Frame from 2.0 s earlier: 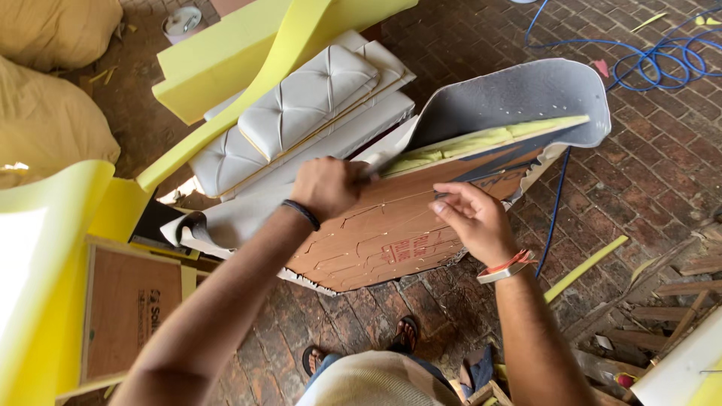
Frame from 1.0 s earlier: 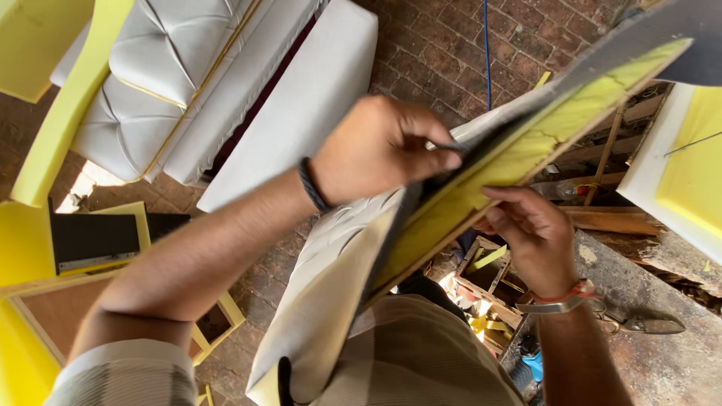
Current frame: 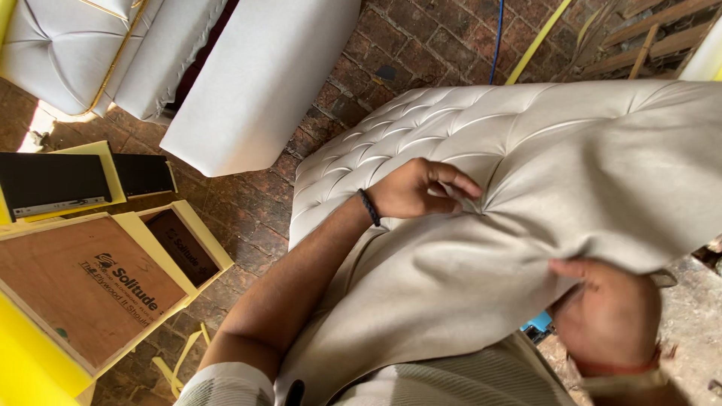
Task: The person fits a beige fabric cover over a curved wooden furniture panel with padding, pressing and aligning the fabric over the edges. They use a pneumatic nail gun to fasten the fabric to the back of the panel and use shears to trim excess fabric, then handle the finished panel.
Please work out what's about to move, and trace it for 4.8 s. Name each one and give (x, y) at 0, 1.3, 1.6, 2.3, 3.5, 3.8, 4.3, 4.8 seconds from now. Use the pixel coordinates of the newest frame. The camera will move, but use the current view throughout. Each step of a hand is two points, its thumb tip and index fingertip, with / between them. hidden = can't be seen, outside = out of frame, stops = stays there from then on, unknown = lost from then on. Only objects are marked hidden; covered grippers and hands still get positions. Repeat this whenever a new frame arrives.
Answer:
plywood panel with beige tufted cover: (474, 203) (491, 209) (492, 197) (503, 198) (446, 37) (410, 12) (385, 36) (404, 31)
left hand: (456, 212)/(478, 194) (485, 223)/(516, 189) (507, 214)/(508, 186) (461, 184)/(472, 174) outside outside outside outside
right hand: (560, 264)/(554, 265) (522, 232)/(520, 225) (512, 194)/(511, 183) (564, 274)/(572, 297) (445, 28)/(431, 38) outside (521, 260)/(543, 261) (520, 308)/(535, 319)

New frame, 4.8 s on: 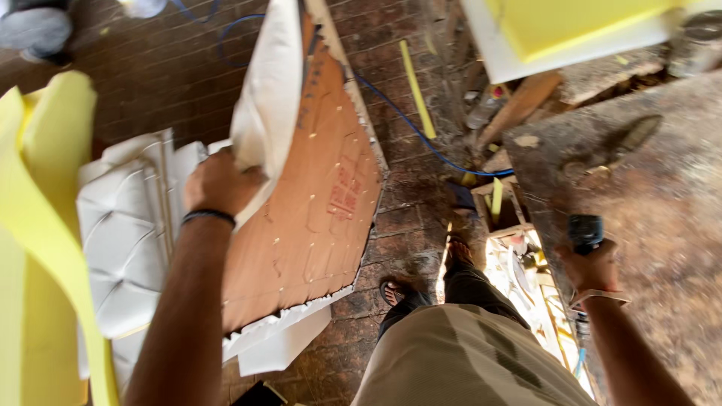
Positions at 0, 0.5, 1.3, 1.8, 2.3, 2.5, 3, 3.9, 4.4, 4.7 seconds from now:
plywood panel with beige tufted cover: (299, 192) (287, 192) (283, 183) (307, 204) (390, 212) (411, 219) (496, 241) (499, 252) (511, 245) (527, 248)
blue pneumatic staple gun: (585, 250) (320, 158) (312, 165) (563, 221) (631, 252) stops
left hand: (261, 174)/(234, 165) (260, 156)/(235, 147) (273, 178)/(233, 146) (274, 223)/(241, 164) (348, 235)/(330, 188) (373, 280)/(363, 211) (484, 195)/(504, 164) (554, 217)/(576, 168) (561, 192)/(558, 186) (511, 179)/(516, 173)
right hand: (555, 244)/(578, 240) (332, 182)/(334, 168) (321, 190)/(330, 181) (540, 232)/(564, 212) (586, 235)/(598, 218) (555, 203)/(545, 182) (633, 211)/(629, 196) (589, 179)/(586, 187) (653, 197)/(668, 173) (665, 236)/(683, 212)

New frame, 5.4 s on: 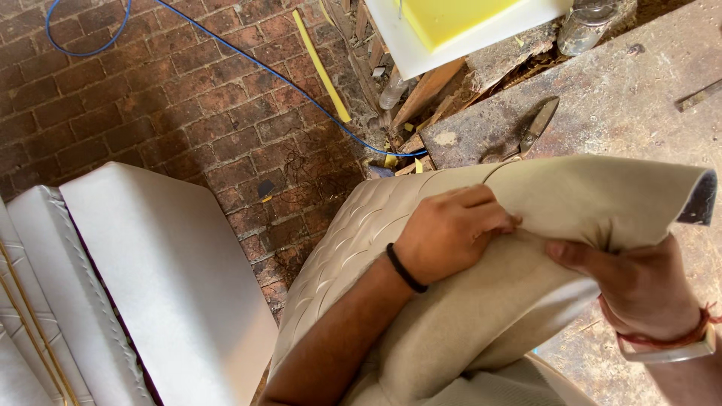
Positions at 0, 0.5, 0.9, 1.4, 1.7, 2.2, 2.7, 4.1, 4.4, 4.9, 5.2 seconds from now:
plywood panel with beige tufted cover: (451, 276) (424, 267) (292, 223) (275, 231) (285, 232) (308, 250) (303, 244) (346, 290) (361, 309) (358, 284) (356, 279)
blue pneumatic staple gun: (535, 235) (535, 235) (535, 235) (535, 235) (527, 235) (502, 211) (400, 146) (526, 258) stops
left hand: (501, 229)/(507, 230) (467, 187)/(473, 142) (346, 97)/(320, 40) (289, 100)/(267, 90) (292, 105)/(264, 73) (322, 119)/(296, 76) (322, 115)/(299, 63) (400, 200)/(381, 141) (370, 272)/(375, 213) (470, 211)/(464, 128) (402, 217)/(405, 154)
right hand: (563, 254)/(568, 216) (478, 225)/(474, 199) (337, 135)/(339, 98) (376, 165)/(378, 163) (500, 252)/(535, 235) (475, 214)/(481, 206) (377, 162)/(398, 150) (413, 207)/(379, 201) (422, 203)/(423, 194) (397, 203)/(392, 189) (393, 203)/(395, 187)

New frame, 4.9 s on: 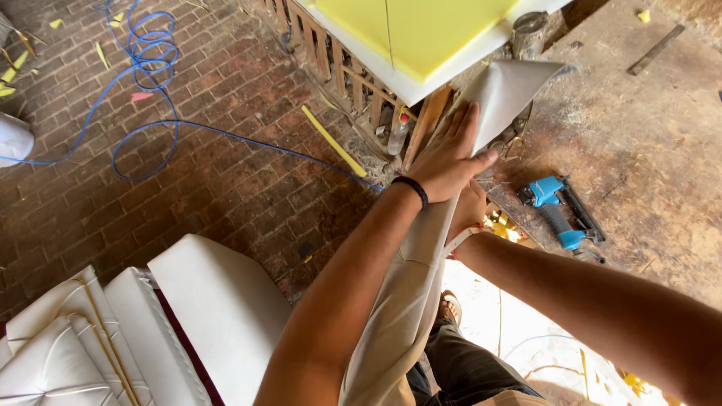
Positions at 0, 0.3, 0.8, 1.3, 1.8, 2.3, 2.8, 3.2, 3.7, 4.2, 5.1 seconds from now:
plywood panel with beige tufted cover: (423, 242) (420, 241) (368, 249) (369, 241) (368, 241) (365, 242) (363, 244) (362, 249) (403, 249) (427, 228) (427, 228)
blue pneumatic staple gun: (560, 209) (560, 209) (560, 209) (560, 209) (546, 202) (452, 159) (417, 167) (423, 183) (550, 179) (621, 165) (609, 58)
left hand: (493, 150)/(470, 101) (444, 168)/(432, 136) (410, 172)/(391, 134) (351, 177)/(361, 112) (350, 179)/(354, 117) (348, 179)/(348, 116) (348, 184)/(346, 122) (352, 192)/(346, 122) (438, 169)/(425, 125) (554, 204)/(544, 138) (526, 112)/(505, 92)
right hand: (435, 177)/(427, 174) (432, 179)/(430, 172) (419, 157)/(400, 162) (400, 190)/(403, 183) (513, 213)/(538, 197) (429, 179)/(427, 159) (400, 189)/(396, 175) (403, 203)/(396, 191) (521, 194)/(503, 181) (591, 177)/(559, 163) (600, 78)/(567, 58)

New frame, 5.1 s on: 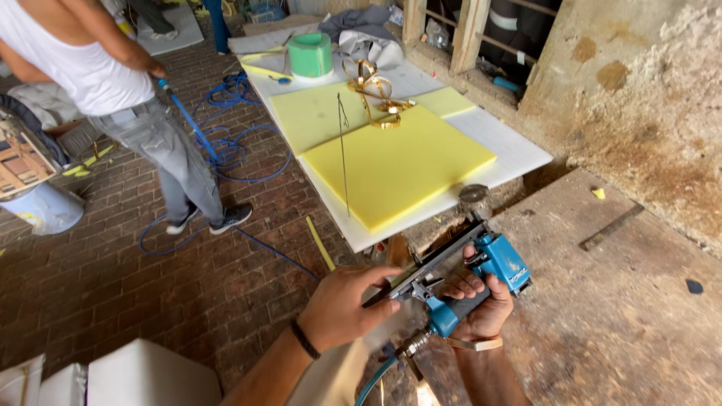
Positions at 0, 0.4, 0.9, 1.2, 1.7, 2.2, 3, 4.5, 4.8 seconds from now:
plywood panel with beige tufted cover: (333, 372) (333, 372) (216, 388) outside outside outside stops
blue pneumatic staple gun: (468, 274) (412, 245) (334, 244) (312, 261) (207, 262) (167, 215) (284, 106) (310, 138) (303, 135)
left hand: (397, 309)/(395, 278) (325, 335)/(306, 298) (214, 352)/(194, 325) (109, 356)/(86, 340) outside (36, 298)/(9, 291) (272, 145)/(263, 154) (293, 100)/(301, 102) (332, 125)/(333, 131)
right hand: (494, 277)/(468, 250) (445, 249)/(423, 229) (363, 236)/(343, 225) (342, 247)/(320, 238) (255, 251)/(236, 248) (228, 218)/(211, 213) (312, 127)/(310, 132) (318, 150)/(317, 155) (311, 149)/(309, 154)

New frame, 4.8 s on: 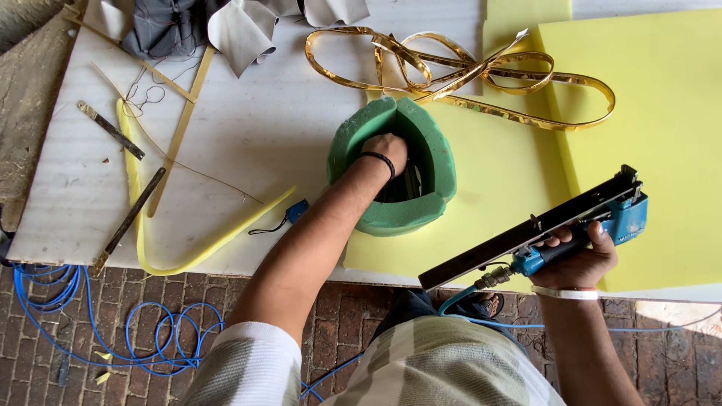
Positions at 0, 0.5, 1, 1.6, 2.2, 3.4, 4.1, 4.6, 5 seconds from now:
blue pneumatic staple gun: (575, 229) (600, 253) outside outside outside outside outside outside outside
long strip of staples: hidden hidden (601, 192) (601, 180) outside hidden hidden hidden hidden
left hand: (397, 150)/(399, 153) (391, 163)/(391, 151) (584, 180)/(570, 174) (585, 181)/(573, 176) outside outside outside outside outside
right hand: (595, 228)/(575, 234) (620, 251)/(600, 249) outside outside outside outside outside outside outside

